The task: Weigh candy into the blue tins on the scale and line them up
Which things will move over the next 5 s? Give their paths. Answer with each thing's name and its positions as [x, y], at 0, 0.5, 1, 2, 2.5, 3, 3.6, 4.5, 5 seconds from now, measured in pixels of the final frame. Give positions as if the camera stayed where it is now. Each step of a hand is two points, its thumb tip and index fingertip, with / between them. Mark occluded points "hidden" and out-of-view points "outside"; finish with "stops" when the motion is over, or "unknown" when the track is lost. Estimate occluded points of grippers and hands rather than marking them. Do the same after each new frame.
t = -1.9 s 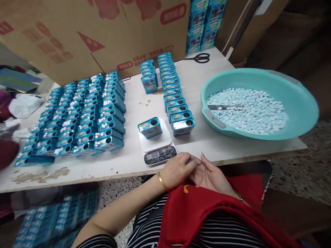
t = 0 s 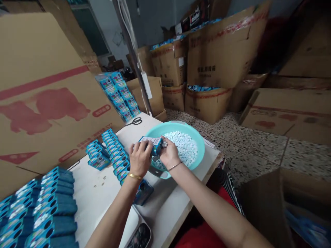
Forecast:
blue candy tin: [152, 145] [146, 152] [106, 229] [110, 233] [110, 233] [110, 230] [103, 170] [104, 176] [104, 176]
blue candy tin: [54, 242] [54, 242] [54, 242] [54, 242] [54, 242] [54, 242] [54, 242] outside [105, 232]
handful of white candies: [164, 145] [160, 150] [154, 218] [173, 240] [155, 236] [172, 224] [166, 226] [171, 236] [170, 242]
left hand: [149, 151]/[153, 144] [144, 159]/[144, 151] [112, 233]/[102, 225] outside/[174, 247] [125, 243]/[126, 239] [113, 230]/[107, 215] [105, 170]/[101, 162] outside [131, 241]/[126, 229]
right hand: [162, 137]/[162, 138] [157, 143]/[157, 142] [152, 207]/[146, 208] [167, 229]/[159, 233] [152, 225]/[146, 229] [164, 214]/[162, 218] [159, 217]/[159, 222] [164, 229]/[162, 232] [162, 233]/[157, 236]

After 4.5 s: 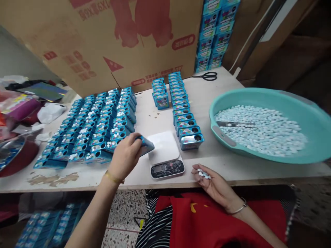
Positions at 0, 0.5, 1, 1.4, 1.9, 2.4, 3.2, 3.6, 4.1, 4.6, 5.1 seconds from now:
blue candy tin: [144, 145] [163, 135] [160, 139] stops
handful of white candies: [204, 174] [204, 176] [210, 183] [204, 179] [188, 169] [182, 167] [181, 159] [203, 173] [195, 173] [182, 165] [201, 165]
left hand: [145, 148]/[142, 148] [179, 153]/[178, 144] [206, 181]/[207, 178] [200, 179]/[201, 177] [155, 143]/[157, 138] [153, 139]/[156, 140] [142, 134]/[143, 132] [143, 136]/[143, 134] [152, 139]/[151, 139] [157, 143]/[157, 140] [143, 138]/[144, 133]
right hand: [199, 167]/[196, 167] [199, 168]/[193, 166] [201, 167]/[194, 163] [196, 166]/[193, 164] [185, 160]/[177, 158] [180, 158]/[173, 157] [178, 152]/[174, 150] [200, 165]/[195, 161] [190, 163]/[185, 162] [178, 156]/[172, 156] [198, 157]/[193, 154]

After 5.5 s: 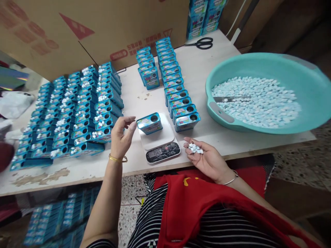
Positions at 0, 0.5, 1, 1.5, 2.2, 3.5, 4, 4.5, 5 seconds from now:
blue candy tin: [149, 124] [156, 129] [155, 129] [149, 125] [151, 82] stops
blue candy tin: [102, 135] [102, 135] [102, 135] [102, 135] [102, 135] [102, 134] [142, 126] [151, 123] [151, 123]
handful of white candies: [195, 149] [176, 139] [173, 138] [198, 147] [202, 150] [197, 153] [197, 156] [194, 157] [198, 163]
left hand: [136, 124]/[135, 118] [154, 132]/[155, 120] [152, 132]/[153, 122] [150, 132]/[142, 116] [134, 127]/[134, 120] [113, 133]/[104, 129] [143, 129]/[138, 129] [181, 150]/[179, 142] [196, 165]/[195, 164]
right hand: [192, 142]/[187, 138] [173, 127]/[169, 131] [171, 127]/[167, 129] [194, 136]/[190, 140] [199, 141]/[193, 141] [193, 145]/[188, 143] [192, 148]/[187, 148] [190, 148]/[184, 149] [188, 151]/[184, 151]

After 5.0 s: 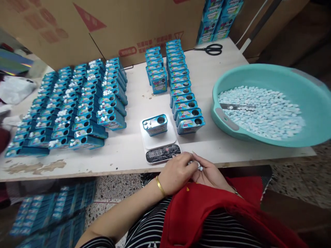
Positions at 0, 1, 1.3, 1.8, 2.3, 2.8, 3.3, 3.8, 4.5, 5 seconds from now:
handful of white candies: [199, 167] [165, 146] [161, 142] [159, 141] [196, 149] [192, 156] [181, 150] [197, 162] [195, 170] [197, 171]
left hand: [197, 169]/[196, 168] [148, 125]/[150, 127] [149, 125]/[149, 127] [150, 127]/[152, 128] [130, 122]/[130, 118] [145, 122]/[146, 119] [169, 137]/[173, 131] [139, 126]/[140, 121] [180, 173]/[183, 168] [155, 134]/[154, 122]
right hand: [190, 155]/[186, 154] [162, 136]/[155, 138] [158, 131]/[151, 133] [157, 130]/[150, 130] [192, 142]/[187, 138] [189, 148]/[185, 145] [182, 139]/[173, 141] [193, 152]/[190, 153] [191, 158]/[185, 162] [191, 160]/[187, 163]

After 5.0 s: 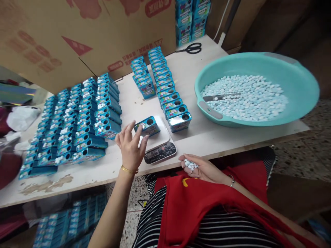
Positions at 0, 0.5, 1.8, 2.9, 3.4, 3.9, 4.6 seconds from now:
blue candy tin: [147, 127] [147, 127] [145, 92] [147, 94] stops
blue candy tin: [108, 130] [108, 130] [108, 130] [149, 129] [144, 128] stops
handful of white candies: [191, 165] [195, 162] [191, 158] [193, 163] [196, 163] [194, 162] [172, 153]
left hand: [146, 137]/[143, 125] [129, 135]/[126, 127] [146, 92]/[143, 86] [148, 130]/[146, 128] [194, 166]/[193, 161] [189, 162]/[189, 163] [141, 134]/[143, 130]
right hand: [184, 155]/[180, 159] [189, 153]/[185, 155] [185, 149]/[182, 151] [186, 155]/[181, 156] [187, 150]/[184, 153] [184, 152]/[183, 152] [168, 145]/[162, 146]

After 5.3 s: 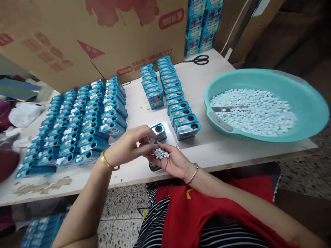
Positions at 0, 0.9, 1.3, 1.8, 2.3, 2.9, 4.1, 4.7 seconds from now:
handful of white candies: [161, 154] [207, 162] [190, 157] [176, 148] [175, 148] [178, 149] [198, 159] [194, 160]
left hand: [156, 144]/[157, 140] [149, 141]/[144, 126] [157, 138]/[151, 130] [152, 146]/[161, 139] [153, 146]/[160, 140] [155, 143]/[152, 133] [131, 135]/[131, 132] [155, 143]/[148, 124]
right hand: [158, 143]/[152, 145] [202, 153]/[199, 152] [185, 146]/[179, 148] [171, 135]/[167, 139] [170, 136]/[166, 139] [174, 139]/[169, 142] [195, 153]/[190, 150] [190, 153]/[185, 151]

